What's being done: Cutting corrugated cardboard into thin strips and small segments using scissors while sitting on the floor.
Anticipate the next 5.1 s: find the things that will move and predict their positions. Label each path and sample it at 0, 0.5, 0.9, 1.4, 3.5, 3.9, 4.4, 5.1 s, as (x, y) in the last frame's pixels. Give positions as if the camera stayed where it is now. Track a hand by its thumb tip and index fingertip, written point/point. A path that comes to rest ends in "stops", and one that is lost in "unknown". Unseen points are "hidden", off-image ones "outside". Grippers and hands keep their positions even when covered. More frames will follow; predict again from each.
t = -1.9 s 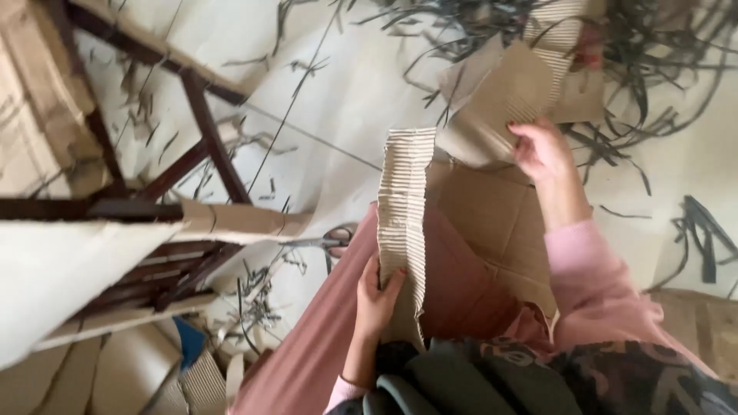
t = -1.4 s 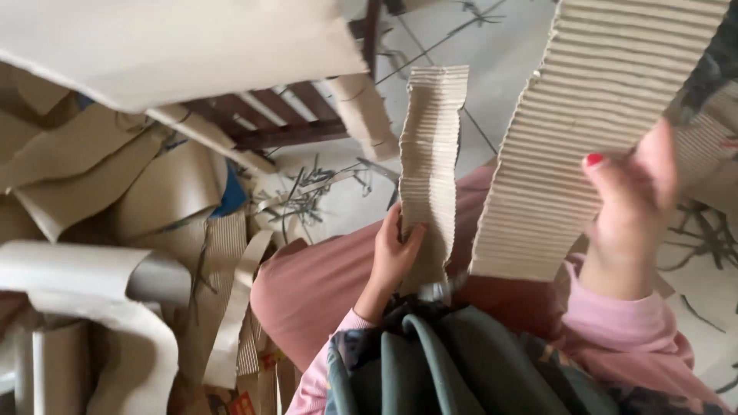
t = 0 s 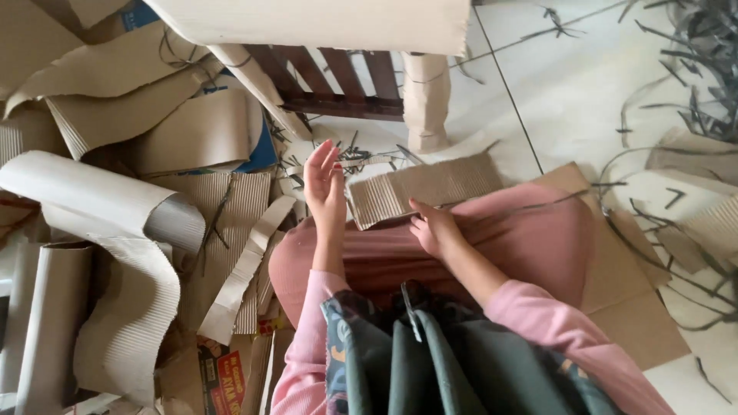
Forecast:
wide corrugated cardboard strip: (424, 188) (391, 197) (391, 197) (391, 197) (391, 197) (391, 197) (391, 197) (402, 197)
dark wooden chair partly wrapped in cardboard: (334, 35) (359, 36) (361, 43) (366, 55) outside outside (378, 66) (384, 96)
left hand: (337, 173)/(326, 146) (355, 140)/(322, 125) (373, 138)/(338, 111) (374, 146)/(327, 121) (367, 131)/(328, 119) (337, 123)/(307, 106) (312, 129)/(290, 106) (387, 196)/(379, 182)
right hand: (407, 198)/(426, 207) (413, 128)/(446, 107) (411, 129)/(432, 111) (406, 156)/(425, 141) unknown

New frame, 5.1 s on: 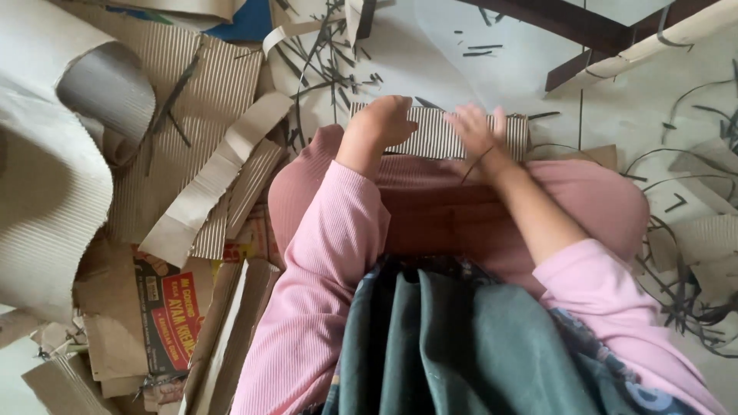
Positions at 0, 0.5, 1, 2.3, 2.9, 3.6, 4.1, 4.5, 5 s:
wide corrugated cardboard strip: (438, 131) (456, 112) (508, 33) outside outside (508, 0) outside (504, 4) (498, 2)
left hand: (418, 125)/(409, 104) (412, 131)/(420, 88) (447, 12)/(461, 11) outside outside (427, 30)/outside (442, 54)/outside (456, 41)/outside (457, 17)/outside
right hand: (443, 156)/(451, 110) (459, 122)/(455, 118) (540, 12)/(533, 19) (515, 8)/outside (507, 27)/(485, 13) (514, 35)/(505, 12) (503, 34)/(509, 13) (513, 58)/outside (516, 31)/outside

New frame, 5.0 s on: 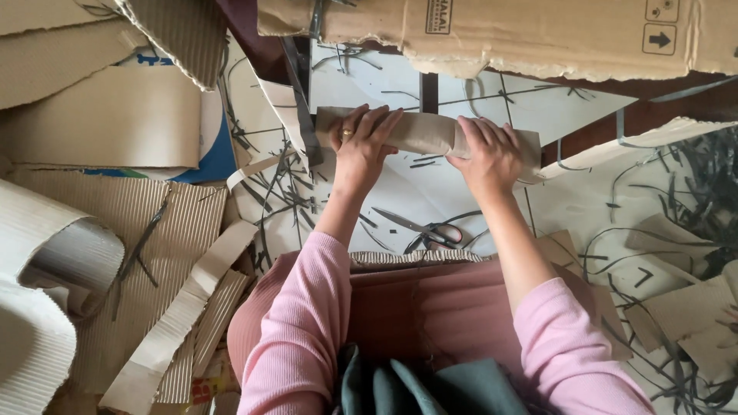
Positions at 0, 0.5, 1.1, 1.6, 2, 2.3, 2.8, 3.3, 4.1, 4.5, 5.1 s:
black plastic tie string: hidden hidden hidden hidden (421, 263) (438, 284) (450, 266) (422, 225) (438, 212) (513, 140) (503, 121)
left hand: (394, 147)/(398, 111) (384, 140)/(392, 119) (389, 199)/(408, 146) (437, 280)/(431, 285) (406, 263)/(413, 266) (439, 285)/(451, 273) (459, 280)/(459, 276) (420, 199)/(424, 194) (430, 194)/(428, 179) (431, 203)/(416, 174) (421, 209)/(431, 192)
right hand: (450, 149)/(461, 118) (453, 152)/(466, 136) (447, 164)/(468, 133) (447, 220)/(455, 185) (428, 256)/(433, 269) (434, 243)/(436, 241) (441, 218)/(438, 228) (432, 241)/(426, 227) (446, 220)/(444, 213) (505, 154)/(506, 145) (495, 143)/(501, 125)

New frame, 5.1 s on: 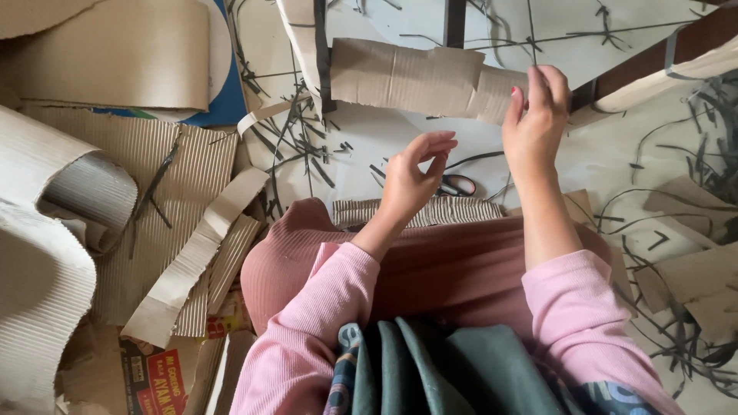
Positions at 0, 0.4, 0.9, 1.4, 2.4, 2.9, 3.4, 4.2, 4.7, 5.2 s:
black plastic tie string: (534, 63) (514, 76) (506, 73) (491, 78) (490, 124) (493, 115) (492, 115) (510, 101) (532, 97) (556, 110)
left hand: (440, 158)/(452, 138) (445, 162)/(460, 145) (445, 173)/(461, 161) (447, 182)/(458, 170) (477, 141)/(462, 120) (488, 134)/(474, 110) (488, 127)/(484, 118) (496, 129)/(494, 124) (515, 139)/(513, 135) (560, 144)/(557, 142)
right hand: (523, 89)/(532, 67) (490, 119)/(515, 79) (498, 120)/(511, 75) (483, 112)/(505, 69) (475, 114)/(498, 93) (482, 113)/(500, 87) (482, 112)/(501, 85) (490, 115)/(506, 71) (534, 115)/(540, 111) (564, 132)/(566, 128)

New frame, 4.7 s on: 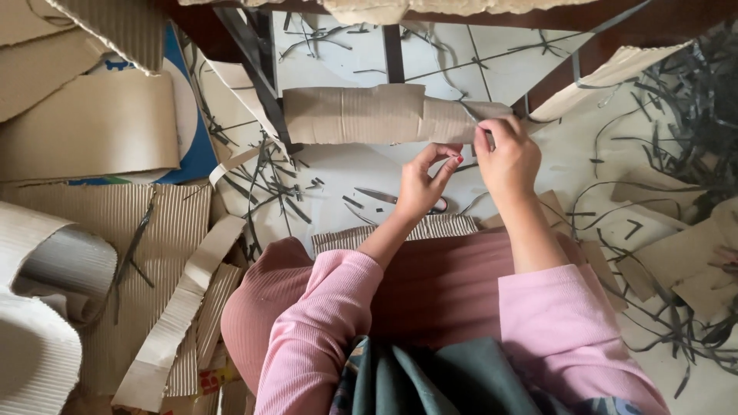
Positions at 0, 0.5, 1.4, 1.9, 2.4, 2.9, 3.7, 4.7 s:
black plastic tie string: (470, 118) (496, 126) (478, 120) (466, 123) (467, 127) (468, 132) (465, 133) (456, 134)
left hand: (460, 158)/(458, 155) (503, 157)/(501, 155) (475, 145)/(483, 138) (460, 142)/(455, 127) (451, 151)/(443, 102) (471, 161)/(468, 140) (450, 161)/(454, 150) (441, 174)/(443, 167)
right hand: (479, 132)/(483, 128) (510, 143)/(511, 139) (485, 137)/(487, 136) (471, 145)/(466, 141) (482, 158)/(472, 153) (477, 151)/(471, 149) (459, 154)/(458, 149) (468, 105)/(460, 108)

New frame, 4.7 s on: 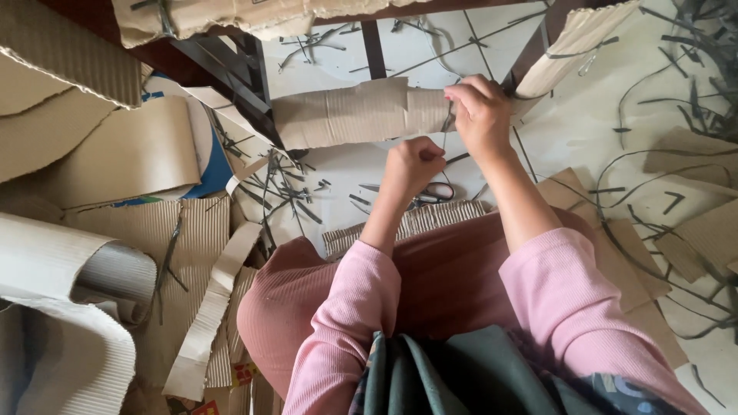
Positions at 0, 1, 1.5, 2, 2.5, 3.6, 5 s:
black plastic tie string: (447, 119) (447, 107) (447, 105) (446, 105) (449, 112) (440, 111) (448, 102)
left hand: (439, 161)/(441, 154) (440, 118)/(448, 110) (434, 117)/(439, 102) (431, 106)/(441, 96) (424, 94)/(440, 93) (437, 101)/(437, 96) (438, 113)/(445, 110)
right hand: (454, 87)/(445, 91) (456, 121)/(451, 108) (452, 113)/(452, 110) (450, 123)/(458, 130) (454, 138)/(456, 146) (446, 135)/(444, 111) (446, 101)/(455, 96)

